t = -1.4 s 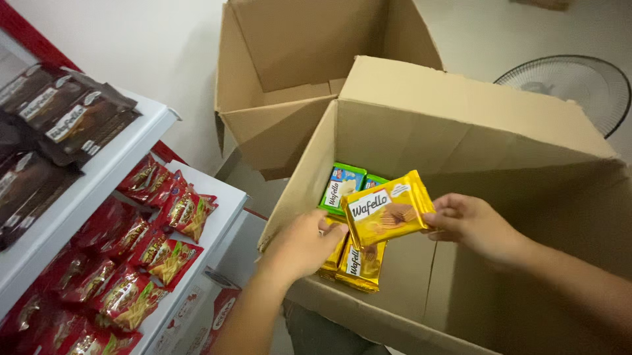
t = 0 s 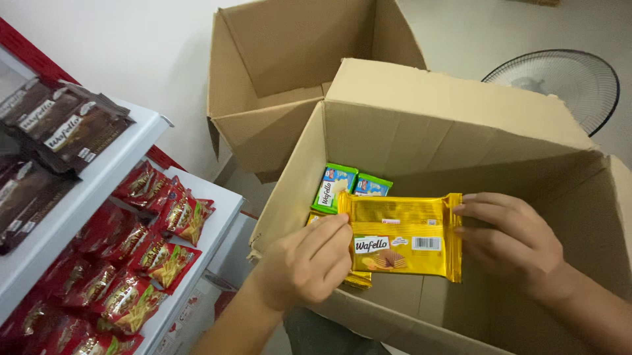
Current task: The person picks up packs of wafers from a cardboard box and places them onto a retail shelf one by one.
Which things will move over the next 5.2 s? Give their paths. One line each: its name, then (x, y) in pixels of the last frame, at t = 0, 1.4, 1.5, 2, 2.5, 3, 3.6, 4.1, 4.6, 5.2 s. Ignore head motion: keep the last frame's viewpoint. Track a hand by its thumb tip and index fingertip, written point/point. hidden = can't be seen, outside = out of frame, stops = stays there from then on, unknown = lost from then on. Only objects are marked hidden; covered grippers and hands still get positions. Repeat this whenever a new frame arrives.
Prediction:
yellow Wafello wafer pack: (400, 237) outside outside outside outside outside stops
yellow Wafello wafer pack: (358, 277) (358, 277) (358, 277) (358, 277) (358, 277) (358, 277) (358, 277) (337, 259) (334, 226) (410, 273)
left hand: (345, 252)/(342, 253) outside outside outside outside outside (292, 265)/(291, 255) (327, 236)/(323, 236) (338, 226)/(335, 219) (351, 237)/(355, 222)
right hand: (463, 244)/(459, 230) outside outside outside outside (130, 319)/(133, 316) (394, 261)/(390, 240) (357, 263)/(362, 243) (419, 212)/(422, 210) (453, 239)/(448, 234)

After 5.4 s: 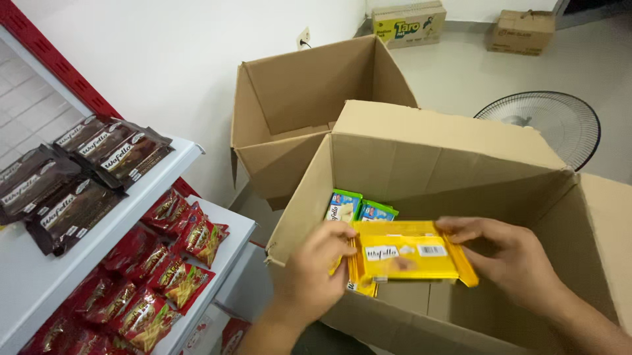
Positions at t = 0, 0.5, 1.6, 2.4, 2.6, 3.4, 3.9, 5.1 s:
yellow Wafello wafer pack: (407, 252) (398, 273) outside outside outside outside stops
yellow Wafello wafer pack: (362, 286) (362, 286) (362, 286) (362, 286) (362, 286) (362, 286) (362, 286) (373, 261)
left hand: (350, 253)/(351, 254) (347, 267)/(345, 270) outside outside outside (40, 344)/(40, 325) (303, 259)/(304, 250) (345, 243)/(340, 236)
right hand: (455, 252)/(450, 244) (454, 265)/(453, 258) (35, 271)/(29, 266) (20, 264)/(29, 257) (23, 263)/(32, 255) (168, 280)/(156, 279) (415, 275)/(410, 258) (392, 256)/(394, 252)

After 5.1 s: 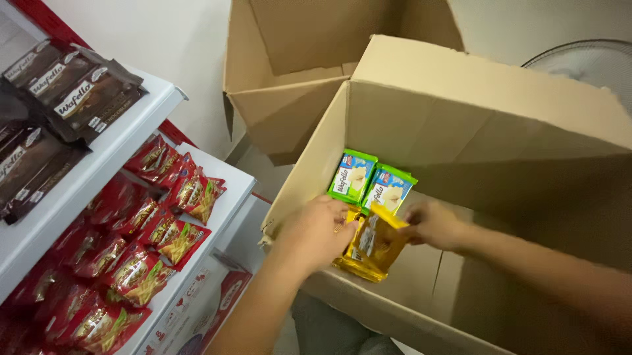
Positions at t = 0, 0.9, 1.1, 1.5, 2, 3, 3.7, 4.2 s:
yellow Wafello wafer pack: (380, 238) (449, 236) (446, 240) (415, 204) (99, 248) outside outside outside
left hand: (351, 224)/(345, 213) (382, 227)/(370, 228) (379, 232)/(369, 237) (358, 215)/(353, 201) (24, 312)/outside outside (64, 338)/(42, 327) (347, 237)/(342, 224)
right hand: (402, 232)/(404, 227) (488, 236)/(498, 237) (494, 241)/(494, 234) (477, 197)/(478, 176) (166, 268)/(155, 209) (11, 231)/(15, 228) (283, 235)/(273, 223) (423, 262)/(414, 242)

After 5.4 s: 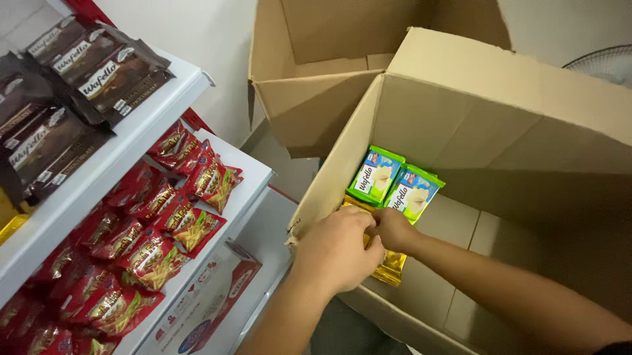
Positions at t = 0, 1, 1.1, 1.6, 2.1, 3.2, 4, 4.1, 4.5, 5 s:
yellow Wafello wafer pack: (359, 217) (436, 224) (433, 224) (454, 263) (404, 235) outside outside stops
left hand: (376, 239)/(367, 241) (385, 221)/(384, 214) (385, 232)/(388, 220) (400, 279)/(386, 276) (333, 266)/(326, 244) outside outside outside (82, 295)/(68, 284) (366, 225)/(363, 224)
right hand: (372, 230)/(375, 236) (495, 248)/(482, 236) (492, 246)/(482, 238) (528, 269)/(529, 265) (473, 244)/(468, 209) outside outside outside (392, 210)/(390, 189) (392, 254)/(394, 248)

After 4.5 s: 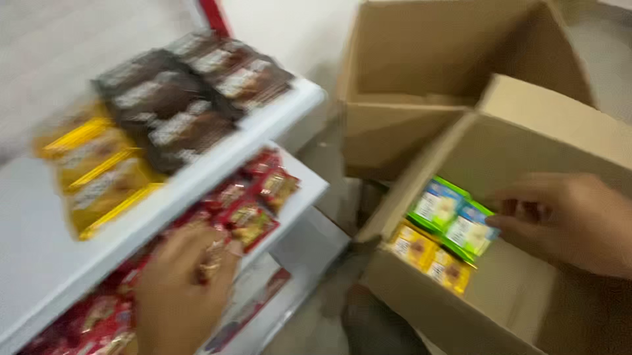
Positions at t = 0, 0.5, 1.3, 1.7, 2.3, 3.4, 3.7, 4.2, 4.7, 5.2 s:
yellow Wafello wafer pack: (413, 247) (413, 247) (430, 240) (463, 234) (545, 241) (544, 242) (422, 192) (90, 172) (89, 150) (83, 148)
left hand: (234, 247)/(222, 236) (461, 235)/(454, 235) (465, 239)/(452, 237) (464, 228)/(445, 225) (502, 237)/(504, 238) (484, 236)/(474, 216) (374, 232)/(361, 209) (43, 210)/(38, 199) (63, 180)/(61, 172) (57, 173)/(58, 169)
right hand: (493, 223)/(490, 205) (456, 275)/(455, 270) (429, 244)/(433, 246) (490, 237)/(486, 227) (613, 269)/(599, 271) (611, 278)/(593, 252) (499, 211)/(483, 166) (144, 170)/(137, 162) (147, 145)/(151, 149) (130, 155)/(134, 150)

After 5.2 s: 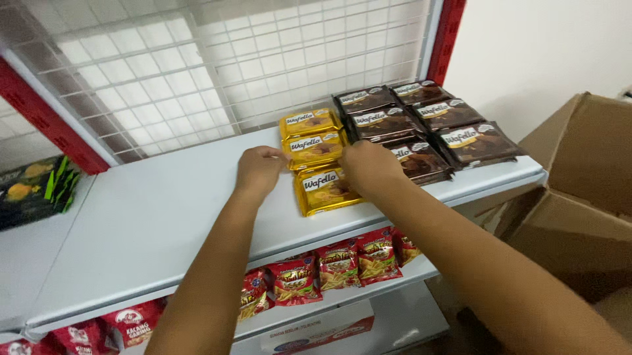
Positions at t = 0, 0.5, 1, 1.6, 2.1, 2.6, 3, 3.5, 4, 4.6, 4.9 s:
yellow Wafello wafer pack: outside outside outside outside outside outside outside outside outside (323, 191) (325, 185)
left hand: (285, 160)/(284, 156) (429, 318)/(426, 314) outside outside outside outside outside outside outside (282, 203)/(284, 199) (289, 202)/(290, 199)
right hand: (349, 170)/(351, 166) outside outside outside outside outside outside outside outside (364, 207)/(357, 200) (368, 199)/(362, 199)

